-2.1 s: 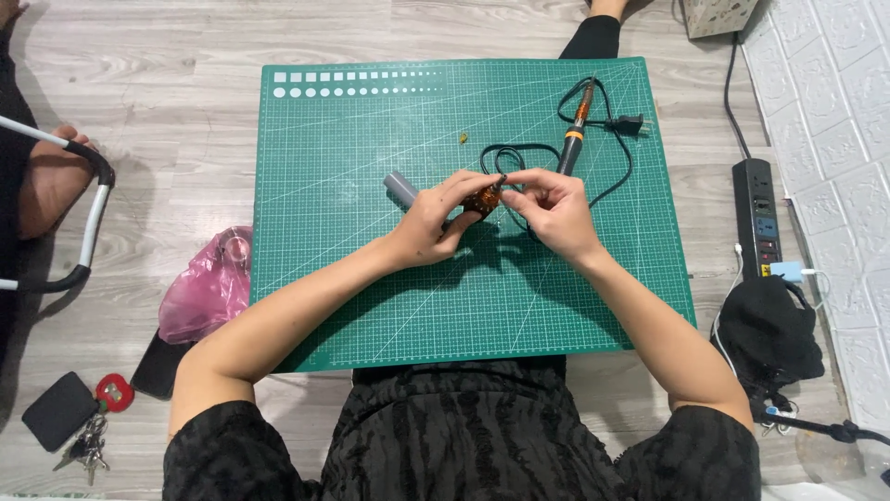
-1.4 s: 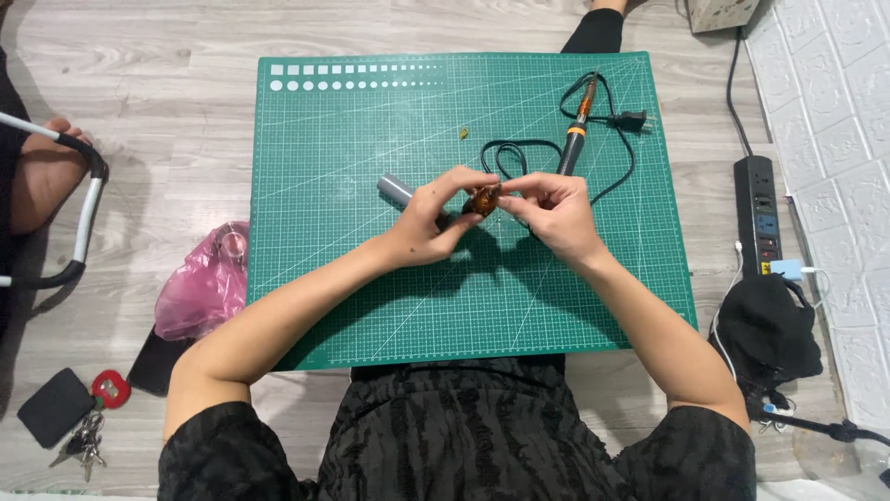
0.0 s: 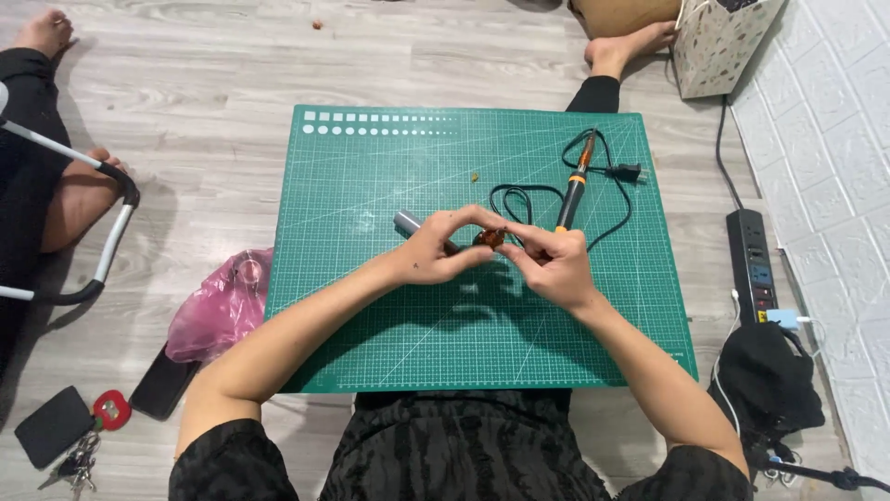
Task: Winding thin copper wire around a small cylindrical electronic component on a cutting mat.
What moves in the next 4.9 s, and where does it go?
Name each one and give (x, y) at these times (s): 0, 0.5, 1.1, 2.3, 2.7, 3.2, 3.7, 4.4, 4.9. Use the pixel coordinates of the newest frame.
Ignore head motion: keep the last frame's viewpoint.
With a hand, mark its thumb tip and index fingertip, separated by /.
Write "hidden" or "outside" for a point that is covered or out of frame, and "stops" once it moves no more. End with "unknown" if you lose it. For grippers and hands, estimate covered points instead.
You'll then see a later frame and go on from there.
small amber electronic component with thin wire: (489, 238) (486, 241) (486, 241) (490, 238) (488, 247) (487, 247) (491, 240) (486, 252) (488, 256)
left hand: (495, 252)/(502, 234) (488, 233)/(503, 234) (491, 241)/(502, 233) (502, 250)/(507, 233) (490, 233)/(506, 233) (493, 247)/(501, 231) (502, 250)/(504, 231) (500, 258)/(504, 248) (494, 249)/(508, 237)
right hand: (504, 247)/(498, 224) (500, 241)/(500, 235) (500, 239)/(502, 243) (499, 243)/(512, 234) (506, 236)/(510, 240) (501, 241)/(511, 245) (495, 246)/(502, 250) (501, 244)/(507, 250) (493, 249)/(509, 253)

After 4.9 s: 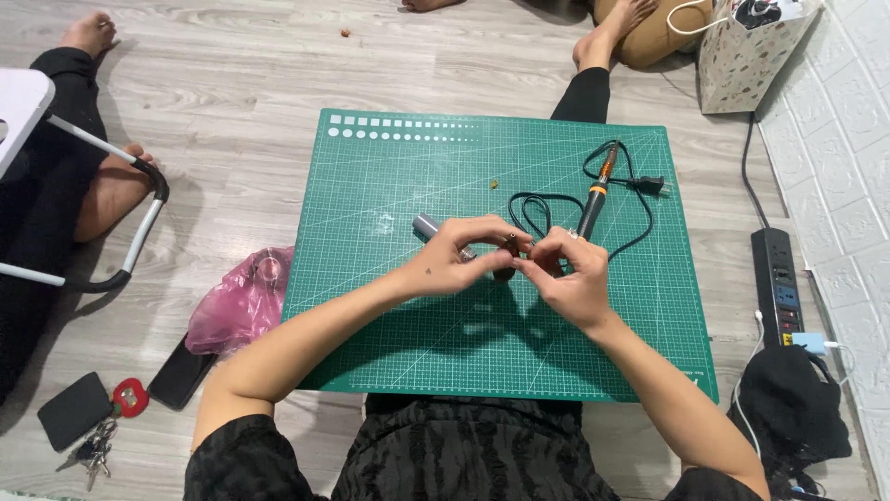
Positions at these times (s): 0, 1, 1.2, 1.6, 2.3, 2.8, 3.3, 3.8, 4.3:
small amber electronic component with thin wire: (506, 262) (499, 267) (499, 268) (496, 276) stops
left hand: (513, 255)/(528, 243) (508, 259)/(521, 241) (504, 251)/(524, 205) (512, 271)/(519, 256) (513, 271)/(517, 261) (509, 259)/(521, 261) (511, 262)/(515, 256) (505, 254)/(519, 258) (512, 268)/(519, 263)
right hand: (512, 256)/(527, 260) (515, 253)/(522, 258) (512, 257)/(526, 257) (511, 267)/(522, 263) stops

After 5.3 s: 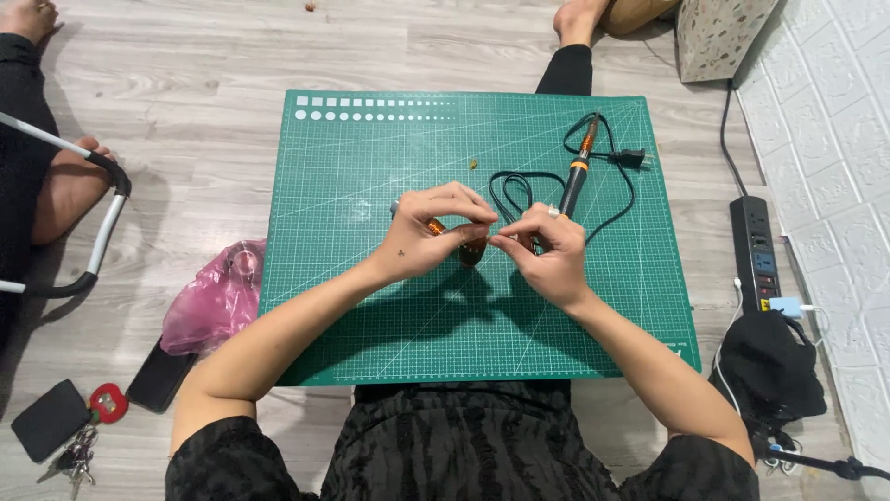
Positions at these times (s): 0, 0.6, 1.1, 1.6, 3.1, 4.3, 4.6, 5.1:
left hand: (488, 230)/(491, 223) (493, 249)/(501, 236) (485, 238)/(500, 237) (487, 240)/(502, 230) (482, 233)/(498, 241) (484, 234)/(498, 237) (482, 226)/(489, 223) (486, 234)/(495, 245)
right hand: (489, 233)/(497, 232) (485, 242)/(485, 238) (487, 246)/(476, 227) (486, 245)/(485, 234) (487, 237)/(488, 231) (490, 256)/(486, 232) (504, 238)/(500, 236) (493, 245)/(481, 250)

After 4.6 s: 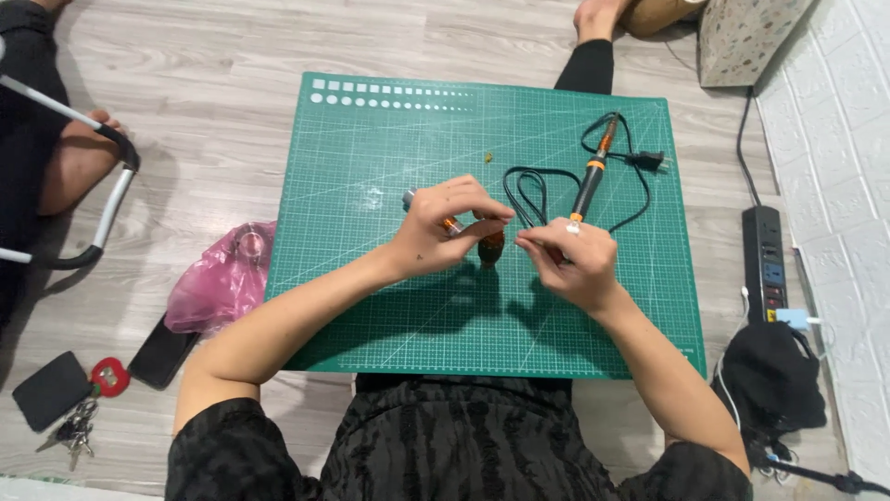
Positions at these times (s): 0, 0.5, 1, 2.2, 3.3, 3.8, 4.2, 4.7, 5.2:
left hand: (503, 220)/(510, 217) (506, 228)/(515, 240) (513, 243)/(515, 245) (497, 228)/(510, 230) (514, 266)/(531, 249) (501, 239)/(507, 217) (500, 238)/(514, 231) (509, 255)/(514, 249) (506, 237)/(511, 233)
right hand: (523, 233)/(519, 231) (512, 240)/(500, 244) (503, 250)/(505, 240) (513, 252)/(511, 250) (497, 260)/(502, 250) (506, 250)/(512, 249) (505, 246)/(510, 244) (513, 255)/(511, 238) (507, 246)/(510, 243)

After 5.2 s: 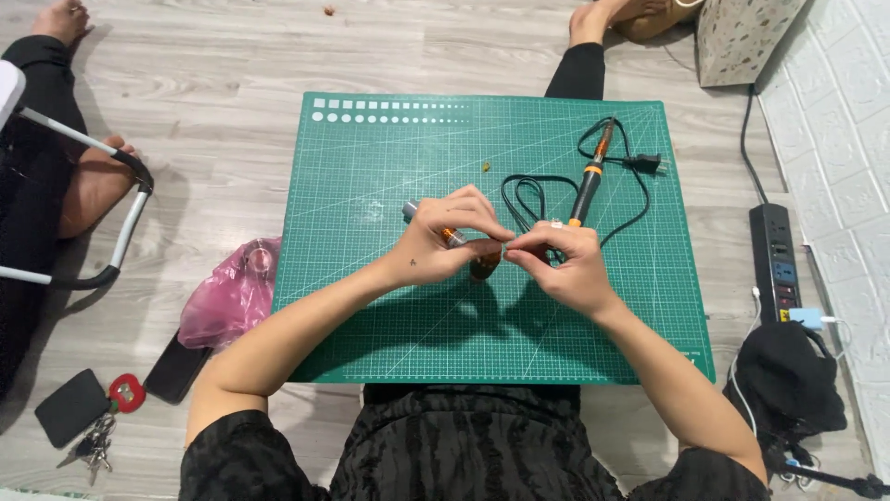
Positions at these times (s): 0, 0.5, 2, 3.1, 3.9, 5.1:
left hand: (503, 243)/(508, 238) (514, 265)/(517, 257) (500, 243)/(504, 244) (508, 246)/(512, 239) (499, 239)/(510, 242) (501, 239)/(504, 238)

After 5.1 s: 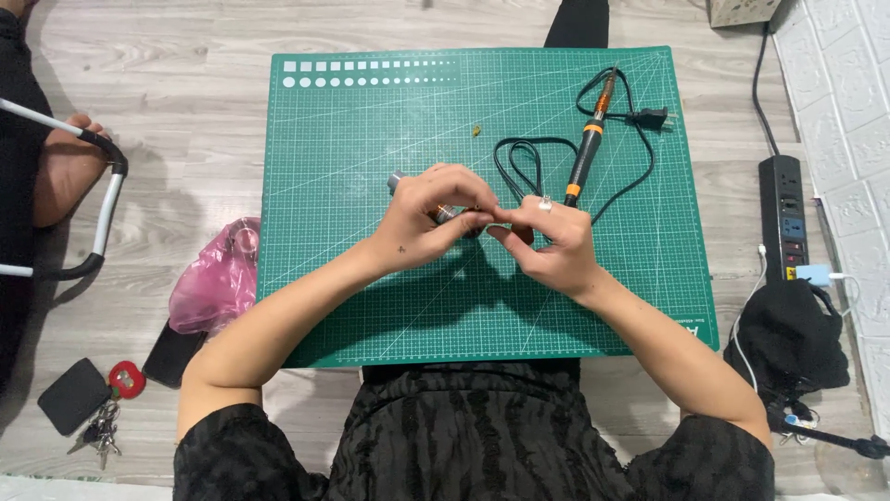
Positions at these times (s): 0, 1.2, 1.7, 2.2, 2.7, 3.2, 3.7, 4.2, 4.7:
left hand: (491, 213)/(493, 212) (496, 216)/(501, 206) (488, 198)/(501, 189) (491, 207)/(499, 195) (491, 210)/(502, 210) (497, 224)/(504, 221) (488, 208)/(508, 215) (489, 208)/(497, 207) (483, 206)/(500, 215)
right hand: (491, 223)/(491, 219) (497, 217)/(497, 222) (495, 231)/(495, 236) (509, 213)/(511, 216) (502, 209)/(502, 213) (496, 220)/(499, 219) (505, 212)/(507, 218) stops

